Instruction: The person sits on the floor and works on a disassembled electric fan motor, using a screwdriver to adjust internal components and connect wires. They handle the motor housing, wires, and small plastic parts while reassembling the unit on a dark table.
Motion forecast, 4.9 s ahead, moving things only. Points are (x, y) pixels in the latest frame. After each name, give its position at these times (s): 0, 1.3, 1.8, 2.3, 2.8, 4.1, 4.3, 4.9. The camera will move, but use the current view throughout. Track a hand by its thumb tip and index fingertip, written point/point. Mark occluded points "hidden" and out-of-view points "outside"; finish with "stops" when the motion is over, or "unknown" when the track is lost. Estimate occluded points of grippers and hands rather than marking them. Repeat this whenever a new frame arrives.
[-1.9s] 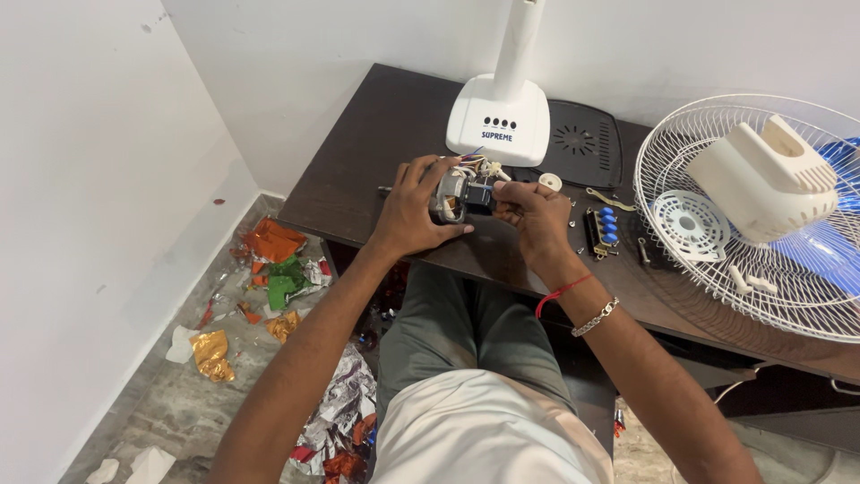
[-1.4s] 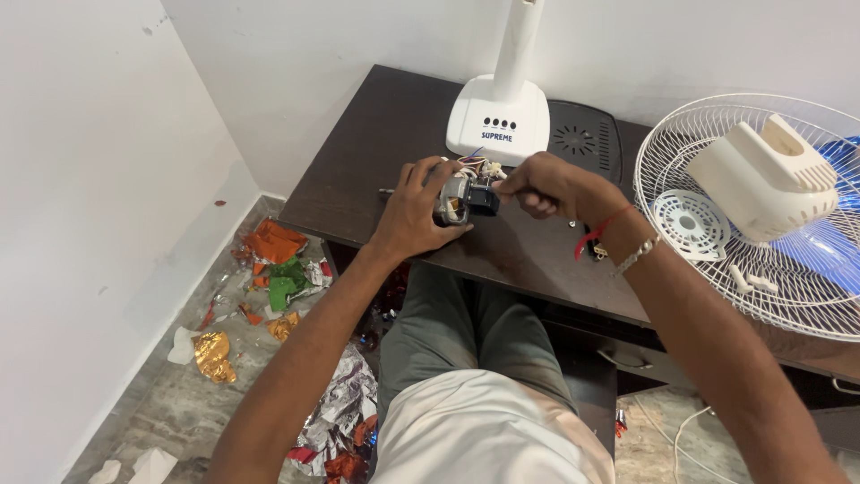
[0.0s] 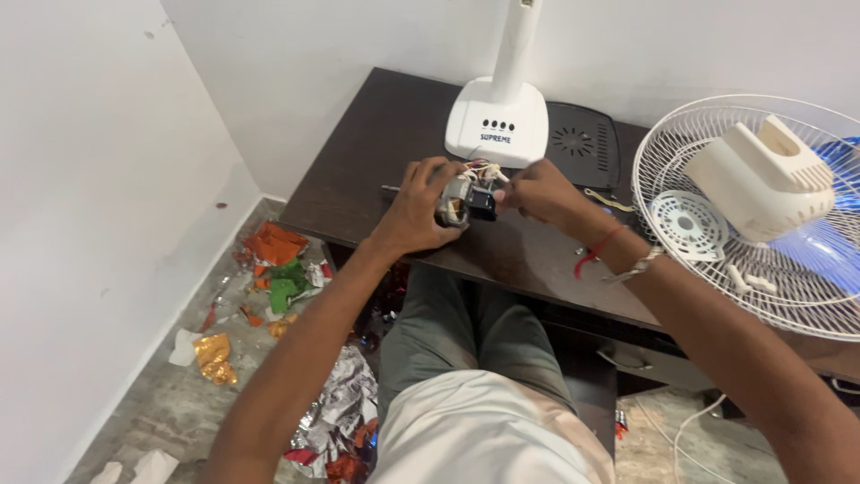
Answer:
small blue screwdriver: (486, 192) (487, 205) (486, 206) (488, 207) hidden (495, 199) (523, 184) (534, 227)
right hand: (495, 195)/(505, 205) (501, 210)/(502, 205) (500, 211)/(500, 205) (498, 214)/(503, 210) (501, 212)/(507, 214) (508, 205)/(508, 199) (534, 180)/(523, 193) (544, 226)/(550, 225)

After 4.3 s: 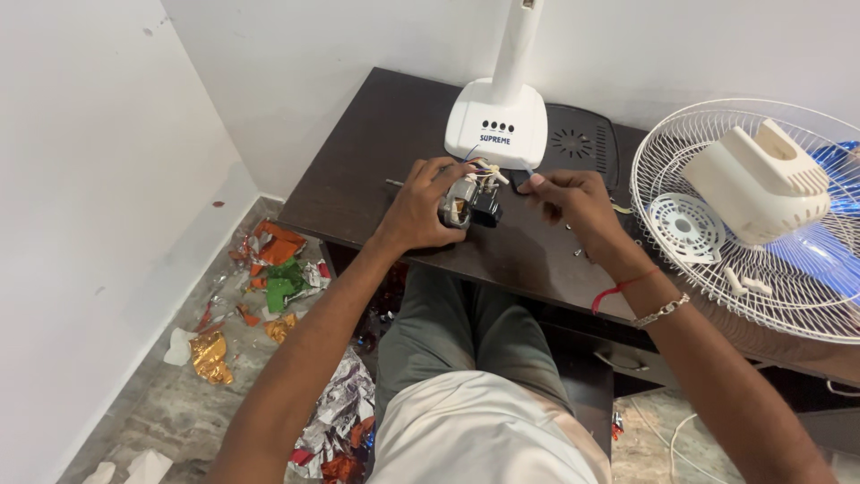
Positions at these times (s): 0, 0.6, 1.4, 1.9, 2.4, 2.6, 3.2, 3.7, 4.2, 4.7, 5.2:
grey metal fan motor: (462, 202) (463, 202) (464, 202) (452, 213) (432, 210) (407, 195) (392, 182) (388, 181) (386, 175) (390, 166) (390, 166)
white plastic neck bracket with wires: hidden hidden hidden (451, 171) (451, 171) (451, 171) (442, 177) (442, 186) (459, 198) (469, 212) (485, 218)
small blue screwdriver: (527, 183) (536, 226) (543, 220) (548, 214) stops
left hand: (459, 229)/(470, 167) (462, 229)/(470, 168) (463, 228)/(464, 159) (464, 248)/(440, 179) (436, 243)/(411, 181) (403, 217)/(385, 173) (409, 225)/(364, 172) (395, 219)/(357, 166) (388, 211)/(354, 163) (377, 195)/(343, 177) (455, 238)/(447, 225)
right hand: (536, 179)/(526, 192) (546, 226)/(552, 224) (498, 221)/(501, 188) (492, 236)/(492, 208) (469, 239)/(473, 214) (462, 250)/(452, 217) (457, 212)/(458, 189) (445, 214)/(466, 138) (465, 230)/(490, 155) (476, 238)/(511, 163) (499, 229)/(491, 209)

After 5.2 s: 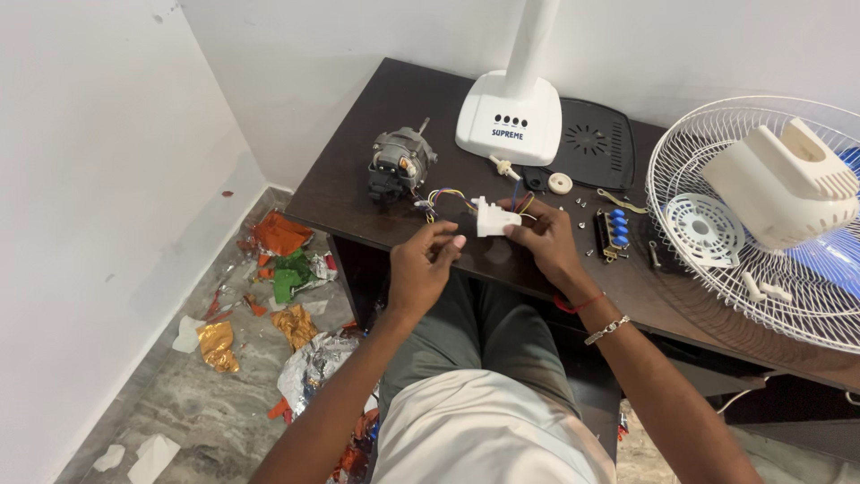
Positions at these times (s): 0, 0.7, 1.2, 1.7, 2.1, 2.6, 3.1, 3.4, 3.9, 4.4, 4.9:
white plastic neck bracket with wires: (494, 219) (496, 225) (497, 225) (498, 225) (499, 227) (500, 230) (497, 224) (494, 237) (497, 233) (497, 235) (502, 228)
left hand: (462, 238)/(454, 224) (467, 229)/(464, 219) (470, 226)/(468, 217) (476, 227)/(467, 220) (464, 232)/(472, 223) (466, 236)/(472, 226) (477, 228)/(474, 220) stops
right hand: (507, 229)/(499, 209) (519, 218)/(508, 191) (500, 238)/(497, 209) (500, 232)/(496, 208) (501, 234)/(495, 210) (498, 243)/(494, 199) (483, 250)/(486, 226) (482, 255)/(486, 223) (484, 253)/(488, 240) (488, 249)/(489, 229) (488, 244)/(486, 227)

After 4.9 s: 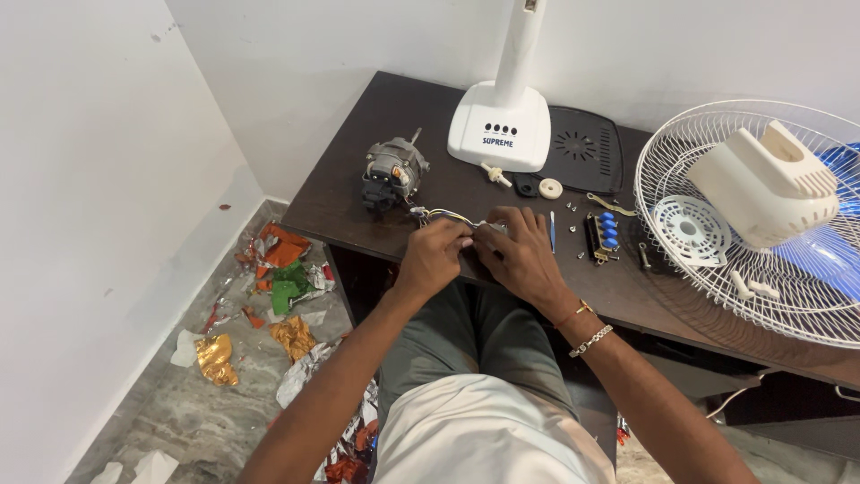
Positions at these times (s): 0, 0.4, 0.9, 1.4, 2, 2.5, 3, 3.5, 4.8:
white plastic neck bracket with wires: (493, 231) (488, 239) (496, 230) (492, 230) (487, 236) (461, 213) (467, 218) (470, 215) (441, 179)
left hand: (469, 239)/(469, 230) (474, 249)/(470, 232) (469, 243)/(470, 234) (472, 237)/(465, 228) (485, 247)/(495, 221) (460, 215)/(456, 196) (463, 216)/(460, 199) (466, 230)/(465, 212) (407, 186)/(368, 127)
right hand: (481, 248)/(479, 232) (485, 258)/(480, 226) (504, 228)/(523, 194) (499, 235)/(519, 192) (494, 247)/(501, 235) (507, 228)/(510, 219) (489, 236)/(498, 223) (507, 234)/(517, 232) (464, 225)/(470, 194)

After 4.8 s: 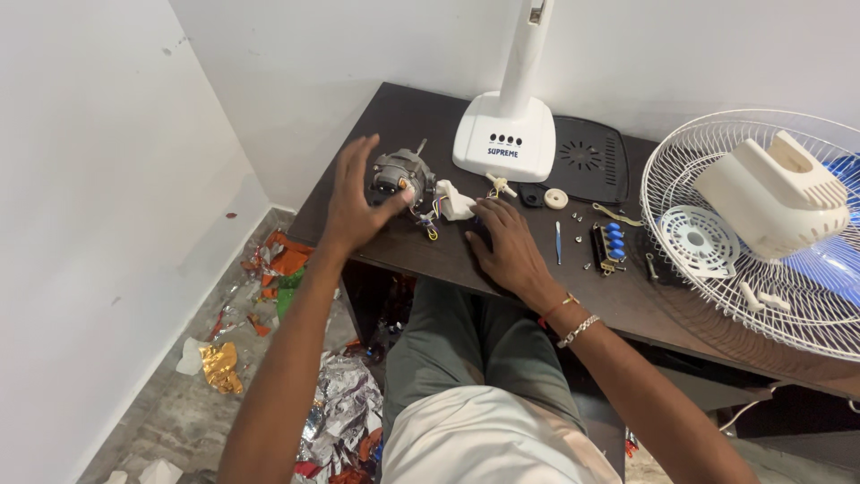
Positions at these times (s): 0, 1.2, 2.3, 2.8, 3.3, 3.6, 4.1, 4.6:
grey metal fan motor: (400, 179) (395, 206) (414, 219) (416, 219) (413, 225) stops
small blue screwdriver: (558, 242) (558, 242) (538, 240) (516, 240) (491, 239) (486, 243) stops
left hand: (413, 198)/(375, 138) (410, 194)/(373, 159) (426, 258)/(394, 199) (428, 258)/(400, 194) (407, 263)/(380, 180) (358, 233)/(355, 216) (356, 220)/(361, 216) (365, 236)/(366, 222)
right hand: (470, 237)/(476, 206) (472, 251)/(471, 226) (557, 240)/(548, 228) (529, 257)/(532, 237) (488, 238)/(483, 230) (484, 242)/(482, 236) stops

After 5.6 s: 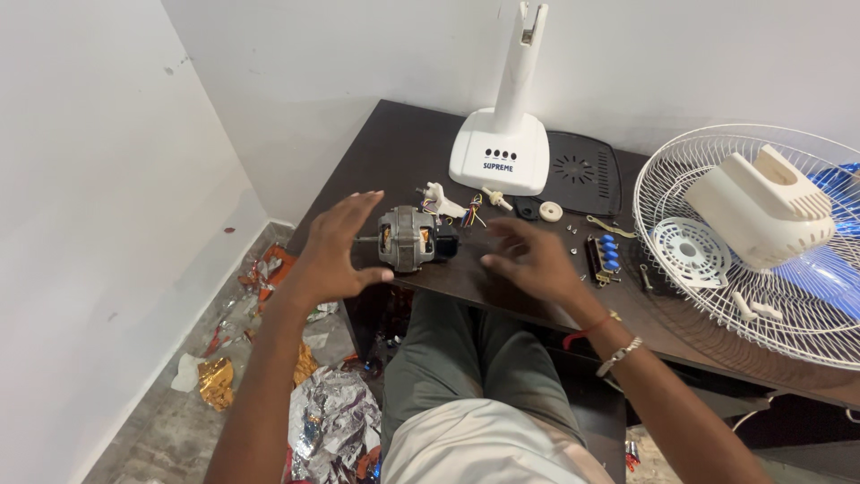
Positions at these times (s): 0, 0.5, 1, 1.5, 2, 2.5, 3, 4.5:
grey metal fan motor: (411, 239) (420, 243) (438, 242) (450, 234) (454, 224) stops
small blue screwdriver: (528, 250) (556, 247) stops
left hand: (394, 276)/(379, 195) (407, 288)/(414, 206) (430, 276)/(434, 212) (445, 269)/(437, 200) (462, 257)/(443, 192) (462, 260)/(431, 203) (456, 250)/(427, 196) (463, 245)/(450, 188)
right hand: (489, 261)/(492, 226) (468, 264)/(462, 234) (489, 245)/(481, 223) (485, 258)/(486, 216) (491, 243)/(499, 209) (493, 241)/(502, 215) (491, 256)/(499, 213) (595, 205)/(594, 187)

